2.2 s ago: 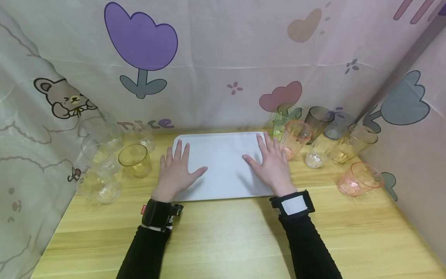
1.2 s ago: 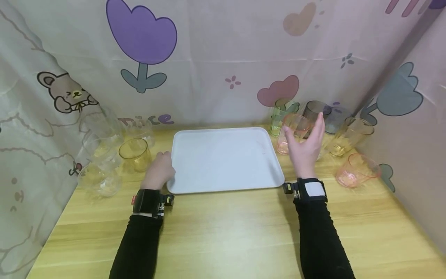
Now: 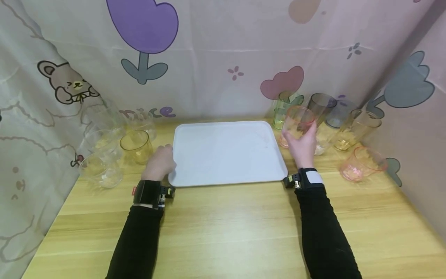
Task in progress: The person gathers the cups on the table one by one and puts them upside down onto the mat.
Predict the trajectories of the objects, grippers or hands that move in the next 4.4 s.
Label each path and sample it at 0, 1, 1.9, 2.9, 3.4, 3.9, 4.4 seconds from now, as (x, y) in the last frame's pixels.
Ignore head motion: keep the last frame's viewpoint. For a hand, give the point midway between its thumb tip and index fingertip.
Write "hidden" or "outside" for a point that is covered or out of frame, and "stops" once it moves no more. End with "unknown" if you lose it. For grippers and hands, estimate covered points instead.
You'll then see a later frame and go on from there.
tall pink cup: (295, 126) (296, 116) (243, 126) (223, 134) (206, 124) (190, 109) (186, 117)
left hand: (172, 161) (175, 154) (213, 140) (218, 143) (204, 122) (188, 102) (186, 105)
right hand: (304, 123) (304, 116) (257, 126) (235, 136) (264, 133) (284, 145) (285, 152)

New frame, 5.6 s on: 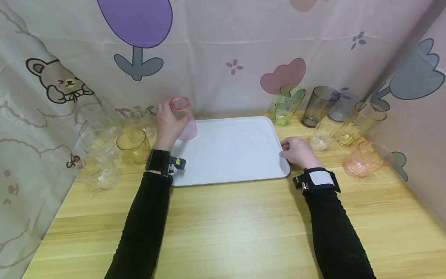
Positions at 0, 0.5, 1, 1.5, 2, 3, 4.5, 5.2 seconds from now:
small clear cup: (323, 136) (323, 136) (323, 136) (323, 136) (323, 136) (322, 135) (283, 118) (252, 124)
left hand: (182, 107) (182, 101) (217, 104) (261, 153) (261, 178) (257, 181) (258, 132) (253, 125)
right hand: (286, 149) (288, 136) (314, 113) (337, 113) (339, 122) (333, 132) (294, 114) (262, 117)

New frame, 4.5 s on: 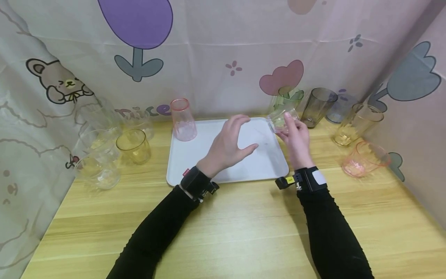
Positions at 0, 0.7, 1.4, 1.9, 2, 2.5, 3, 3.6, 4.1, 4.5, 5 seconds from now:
small clear cup: (282, 119) (251, 124) (246, 123) (231, 113) (227, 111) (210, 108) (194, 109) (189, 129) (187, 136) (187, 139) (185, 141)
left hand: (257, 133) (252, 126) (247, 122) (234, 111) (229, 108) (211, 101) (199, 103) (193, 120) (191, 130) (191, 133) (189, 136)
right hand: (292, 115) (261, 118) (259, 118) (272, 116) (275, 118) (281, 137) (286, 148) stops

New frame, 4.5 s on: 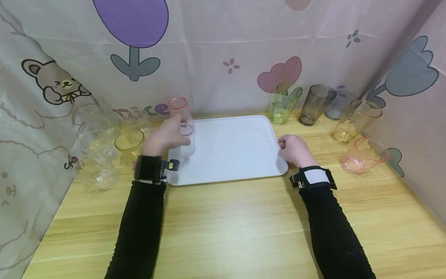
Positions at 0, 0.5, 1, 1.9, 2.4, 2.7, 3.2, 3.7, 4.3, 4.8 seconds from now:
left hand: (189, 132) (187, 135) (184, 136) (185, 129) (218, 133) (235, 151) (249, 177) (247, 181) stops
right hand: (285, 147) (285, 147) (285, 147) (283, 147) (281, 145) (285, 134) (300, 114) (299, 106) (293, 101) (296, 100)

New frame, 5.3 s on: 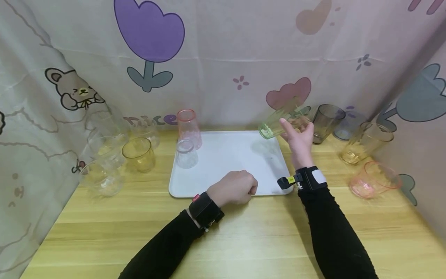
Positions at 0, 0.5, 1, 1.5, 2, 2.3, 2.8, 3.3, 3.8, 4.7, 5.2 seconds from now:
tall green cup: (282, 120) (275, 120) (263, 121) (248, 128) (243, 130) (235, 124) (215, 125) (206, 135) (201, 142) (190, 165) (184, 166)
left hand: (250, 196) (250, 195) (239, 142) (240, 136) (238, 136) (230, 129) (214, 123) (208, 121) (208, 125) (196, 151) (190, 152)
right hand: (297, 117) (289, 117) (277, 120) (260, 123) (255, 127) (262, 127) (280, 129) (286, 149) (289, 159) stops

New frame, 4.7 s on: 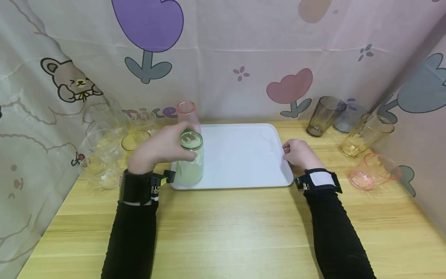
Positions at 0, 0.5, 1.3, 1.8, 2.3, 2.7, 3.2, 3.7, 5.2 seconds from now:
left hand: (196, 144) (190, 145) (188, 148) (196, 145) (226, 133) (248, 159) (250, 186) (249, 190) (249, 191)
right hand: (289, 152) (289, 152) (289, 152) (289, 152) (288, 151) (291, 132) (314, 113) (333, 114) (331, 117)

